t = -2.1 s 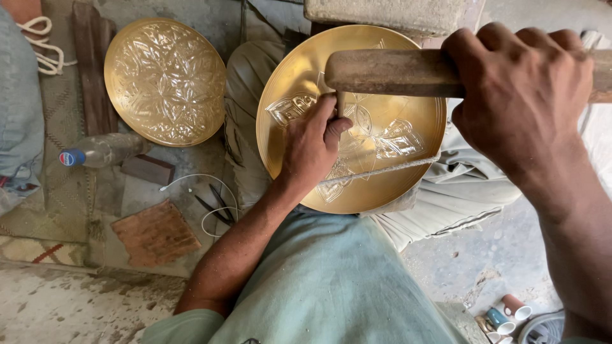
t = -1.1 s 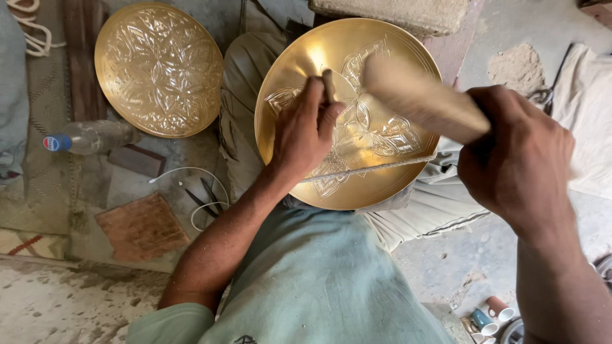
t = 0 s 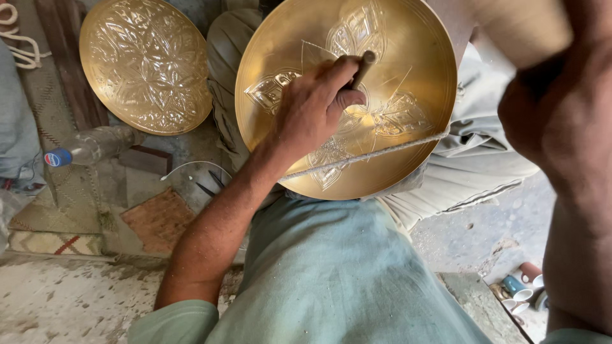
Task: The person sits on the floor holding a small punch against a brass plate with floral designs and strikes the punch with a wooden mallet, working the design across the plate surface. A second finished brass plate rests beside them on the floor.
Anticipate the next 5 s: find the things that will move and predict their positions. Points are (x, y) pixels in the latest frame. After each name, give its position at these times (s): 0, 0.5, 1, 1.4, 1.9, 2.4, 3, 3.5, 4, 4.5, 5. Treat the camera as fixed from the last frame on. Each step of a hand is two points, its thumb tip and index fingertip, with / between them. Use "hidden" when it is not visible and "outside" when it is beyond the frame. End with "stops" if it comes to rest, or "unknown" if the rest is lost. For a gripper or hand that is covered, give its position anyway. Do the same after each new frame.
wooden mallet: (531, 43) (494, 100) (493, 112) (546, 94) (467, 56) (467, 42) (512, 58) outside outside (498, 6) (520, 81)
small metal punch: (360, 75) (379, 83) (365, 70) (362, 66) (350, 73) (336, 81) (321, 47) (340, 41) (344, 48) (354, 51) (383, 53)
left hand: (366, 94)/(360, 70) (374, 99)/(380, 72) (366, 87)/(362, 66) (365, 89)/(359, 64) (357, 91)/(347, 65) (352, 86)/(335, 68) (346, 62)/(327, 46) (359, 56)/(338, 50) (361, 61)/(341, 49) (368, 65)/(352, 48) (381, 77)/(374, 55)
right hand: (520, 76)/(517, 41) (517, 129)/(520, 93) (504, 140)/(507, 112) (524, 120)/(526, 103) (484, 72)/(472, 29) (487, 50)/(470, 11) (534, 73)/(526, 32) (546, 15)/outside outside (529, 12)/outside (522, 83)/(527, 53)

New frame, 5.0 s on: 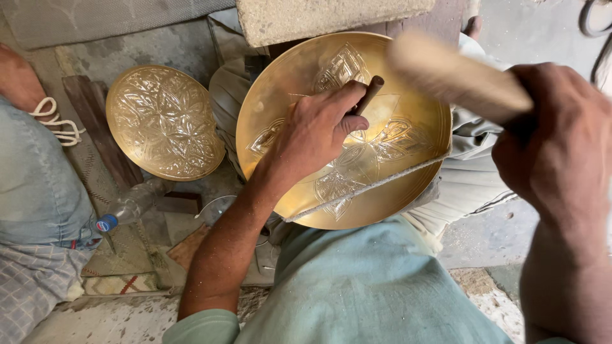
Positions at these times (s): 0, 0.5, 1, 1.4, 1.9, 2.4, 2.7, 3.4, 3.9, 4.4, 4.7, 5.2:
wooden mallet: (512, 103) (523, 131) (536, 92) (507, 85) (479, 67) (521, 135) (532, 148) (498, 117) (501, 112) (504, 108) (523, 100) (529, 90)
small metal punch: (364, 100) (366, 95) (369, 99) (357, 97) (335, 101) (351, 101) (375, 111) (381, 112) (379, 111) (379, 110) (377, 104) (374, 103)
left hand: (367, 122)/(356, 104) (369, 117)/(361, 89) (367, 119)/(365, 92) (353, 116)/(349, 99) (347, 123)/(330, 106) (358, 124)/(339, 104) (372, 133)/(366, 109) (370, 129)/(364, 112) (372, 128)/(365, 112) (376, 127)/(369, 106) (372, 127)/(371, 100) (370, 125)/(367, 99)
right hand: (515, 104)/(513, 75) (509, 145)/(531, 117) (515, 121)/(514, 86) (508, 94)/(507, 61) (495, 67)/(488, 47) (486, 157)/(523, 122) (494, 169)/(537, 124) (508, 143)/(525, 95) (500, 130)/(514, 84) (504, 124)/(515, 75) (522, 116)/(531, 66) (525, 115)/(531, 54)

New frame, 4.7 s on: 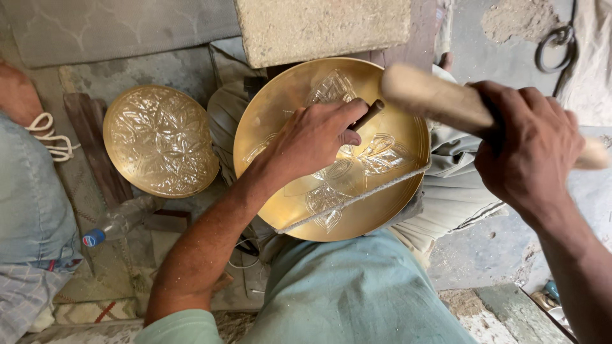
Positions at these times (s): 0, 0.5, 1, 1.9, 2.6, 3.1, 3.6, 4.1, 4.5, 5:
wooden mallet: (488, 115) (493, 107) (495, 100) (495, 84) (490, 89) (467, 94) (478, 86) (492, 73) (457, 80) (452, 75)
small metal punch: (364, 118) (362, 116) (358, 115) (359, 113) (353, 112) (352, 114) (351, 110) (348, 105) (344, 111) (338, 107)
left hand: (360, 138)/(359, 114) (358, 136)/(356, 112) (352, 133)/(352, 113) (355, 131)/(352, 111) (353, 132)/(347, 111) (353, 130)/(347, 111) (351, 127)/(347, 106) (351, 125)/(342, 104) (349, 125)/(338, 106) (344, 125)/(331, 106)
right hand: (489, 129)/(491, 86) (491, 128)/(491, 77) (494, 119)/(486, 74) (490, 109)/(483, 74) (481, 107)/(471, 78) (475, 103)/(482, 56) (468, 101)/(466, 58) (469, 100)/(478, 44) (473, 91)/(462, 40) (489, 78)/(463, 48)

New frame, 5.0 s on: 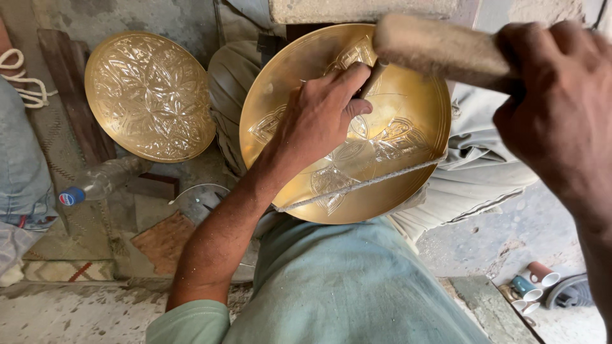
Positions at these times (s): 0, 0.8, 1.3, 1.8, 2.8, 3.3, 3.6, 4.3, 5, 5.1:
wooden mallet: (499, 63) (562, 36) (524, 43) (490, 49) (527, 24) (519, 14) (457, 48) (472, 22) (510, 8) (466, 34)
small metal punch: (368, 83) (358, 80) (352, 81) (348, 82) (343, 82) (340, 79) (341, 86) (336, 85) stops
left hand: (371, 104)/(361, 82) (363, 103)/(349, 83) (358, 101)/(347, 72) (355, 103)/(340, 82) (353, 103)/(334, 84) (351, 102)/(334, 79) (351, 104)/(335, 78) (351, 104)/(332, 84) stops
right hand: (538, 72)/(521, 34) (527, 74)/(540, 3) (512, 66)/(477, 35) (499, 64)/(465, 36) (491, 56)/(458, 28) (483, 52)/(449, 27) (477, 51)/(445, 26) (480, 43)/(445, 20) (489, 44)/(455, 11) (490, 44)/(455, 8)

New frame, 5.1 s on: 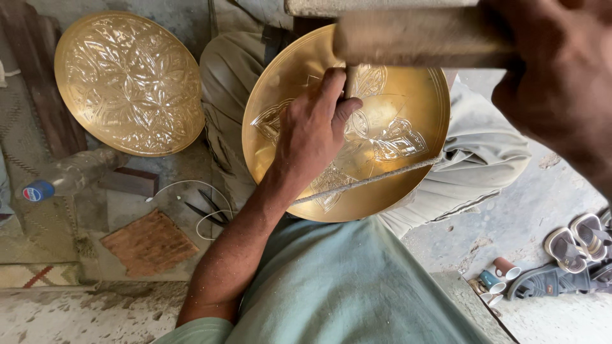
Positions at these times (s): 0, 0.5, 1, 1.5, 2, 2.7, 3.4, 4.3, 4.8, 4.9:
wooden mallet: (488, 38) (533, 17) (480, 45) (496, 39) (492, 39) outside (483, 213) (491, 215) (515, 169) (529, 143)
small metal punch: (349, 84) (348, 82) (348, 84) (348, 86) (345, 85) (345, 90) (181, 194) (276, 195) (360, 91) (358, 87)
left hand: (362, 101)/(345, 80) (362, 101)/(345, 81) (360, 104)/(344, 81) (360, 101)/(345, 81) (360, 103)/(343, 82) (359, 105)/(343, 88) (203, 191)/(185, 185) (297, 198)/(282, 188) (373, 109)/(357, 91) (371, 107)/(353, 89)
right hand: (508, 49)/(481, 12) (514, 43)/(491, 2) (515, 41)/(488, 16) (517, 44)/outside (521, 39)/(506, 13) (491, 56)/(485, 10) (466, 195)/(477, 193) (470, 206)/(478, 204) (477, 175)/(503, 160) (494, 153)/(532, 120)

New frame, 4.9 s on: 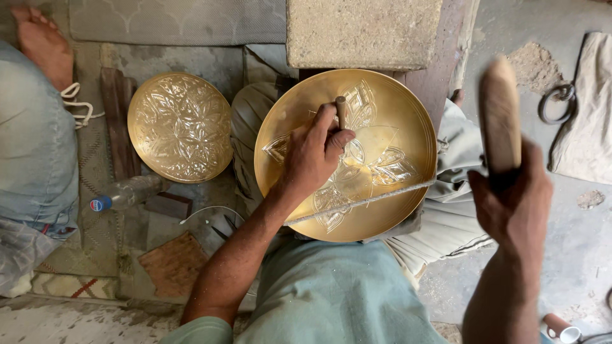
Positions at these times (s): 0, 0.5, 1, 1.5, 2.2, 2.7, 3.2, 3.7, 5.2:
wooden mallet: (504, 162) (454, 85) (478, 153) (514, 130) (458, 77) (472, 66) (446, 82) (450, 82) (478, 137)
small metal punch: (341, 116) (346, 119) (381, 127) (375, 120) (345, 112) (342, 114) (346, 115) (345, 117) (372, 121)
left hand: (353, 131)/(338, 118) (358, 129)/(345, 110) (373, 142)/(380, 121) (370, 138)/(376, 111) (356, 128)/(343, 110) (351, 126)/(341, 108) (356, 127)/(345, 106) (355, 127)/(342, 114) (373, 143)/(371, 120)
right hand: (473, 172)/(504, 141) (478, 88)/(459, 52) (478, 166)/(483, 134) (477, 153)/(501, 125) (464, 89)/(462, 48) (464, 90)/(454, 43) (467, 92)/(449, 54) (474, 86)/(456, 52) (481, 151)/(478, 127)

